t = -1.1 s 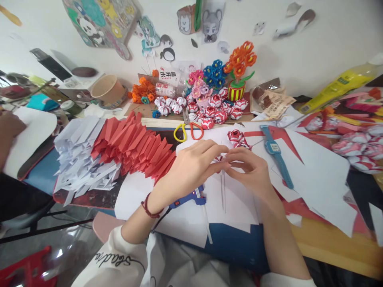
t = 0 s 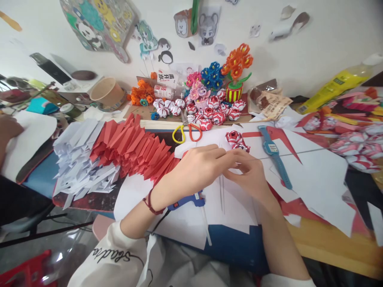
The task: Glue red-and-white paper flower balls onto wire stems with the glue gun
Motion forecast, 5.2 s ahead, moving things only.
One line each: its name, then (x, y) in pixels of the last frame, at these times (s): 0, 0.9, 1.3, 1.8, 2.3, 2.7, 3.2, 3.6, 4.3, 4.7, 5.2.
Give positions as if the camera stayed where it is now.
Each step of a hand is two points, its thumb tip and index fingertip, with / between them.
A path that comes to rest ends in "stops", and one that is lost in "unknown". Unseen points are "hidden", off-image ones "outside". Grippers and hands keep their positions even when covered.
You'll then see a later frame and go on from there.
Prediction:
left hand: (225, 161)/(229, 165) (213, 158)/(223, 162) (216, 160)/(225, 165) (218, 160)/(224, 164) (221, 167)/(218, 157) (214, 170)/(213, 161) (215, 169)/(213, 163) (215, 168)/(212, 162) (224, 172)/(220, 157) (225, 163)/(227, 169) (230, 161)/(230, 162)
right hand: (222, 168)/(221, 164) (220, 168)/(221, 164) (221, 169)/(222, 163) (222, 168)/(223, 164) (222, 169)/(223, 164) (222, 170)/(222, 166) (222, 170)/(222, 165) (223, 169)/(226, 163) (222, 170)/(239, 149) (221, 172)/(237, 149) (221, 171)/(241, 135)

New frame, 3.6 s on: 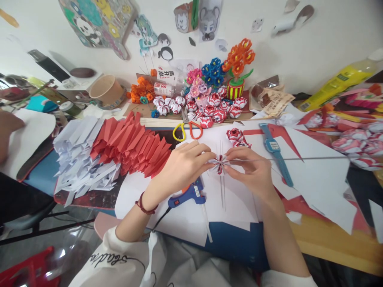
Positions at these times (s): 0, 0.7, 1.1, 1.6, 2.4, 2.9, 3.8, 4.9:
left hand: (216, 165)/(214, 159) (225, 169)/(221, 154) (227, 160)/(228, 166) (232, 158)/(231, 159) (217, 149)/(219, 148) (230, 144)/(228, 148) (208, 147)/(213, 151) (207, 135)/(206, 142)
right hand: (225, 167)/(227, 160) (223, 168)/(241, 146) (222, 169)/(238, 146) (222, 168)/(243, 132) (221, 168)/(237, 136) (221, 170)/(235, 139) (222, 170)/(240, 146) (221, 171)/(236, 146)

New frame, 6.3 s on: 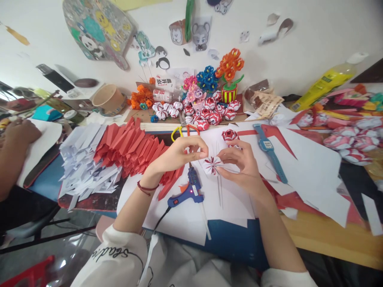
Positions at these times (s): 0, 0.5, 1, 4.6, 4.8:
red-and-white paper flower ball on a wire stem: (212, 165) (212, 168) (211, 170) (215, 158) (215, 157)
left hand: (211, 156)/(207, 158) (217, 166)/(225, 163) (218, 162)/(216, 164) (158, 196)/(163, 198) (183, 193)/(190, 183)
right hand: (216, 169)/(228, 145) (217, 172)/(228, 146) (216, 172)/(226, 146) (221, 163)/(243, 145) (222, 163)/(244, 145)

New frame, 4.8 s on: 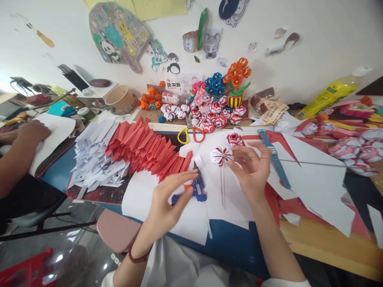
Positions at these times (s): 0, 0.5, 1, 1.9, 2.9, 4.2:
left hand: (190, 188)/(197, 179) (145, 238)/(166, 223) unknown
right hand: (228, 162)/(250, 146) (227, 162)/(248, 146) (225, 162)/(243, 147) (222, 159)/(237, 146) (222, 161)/(226, 152) (230, 167)/(228, 160)

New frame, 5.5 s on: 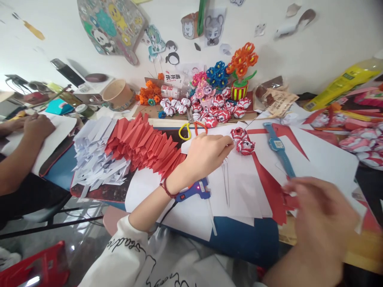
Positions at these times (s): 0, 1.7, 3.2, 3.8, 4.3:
right hand: (277, 181)/(279, 174) (256, 182)/(256, 193) (239, 172)/(246, 161) unknown

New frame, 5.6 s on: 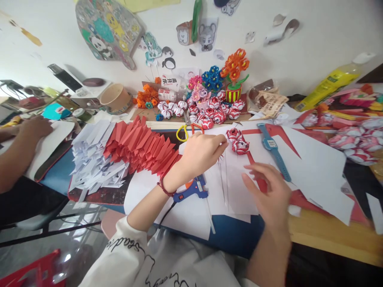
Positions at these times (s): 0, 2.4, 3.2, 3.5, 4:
right hand: (245, 174)/(247, 167) (257, 183)/(253, 178) (335, 202)/(327, 221) unknown

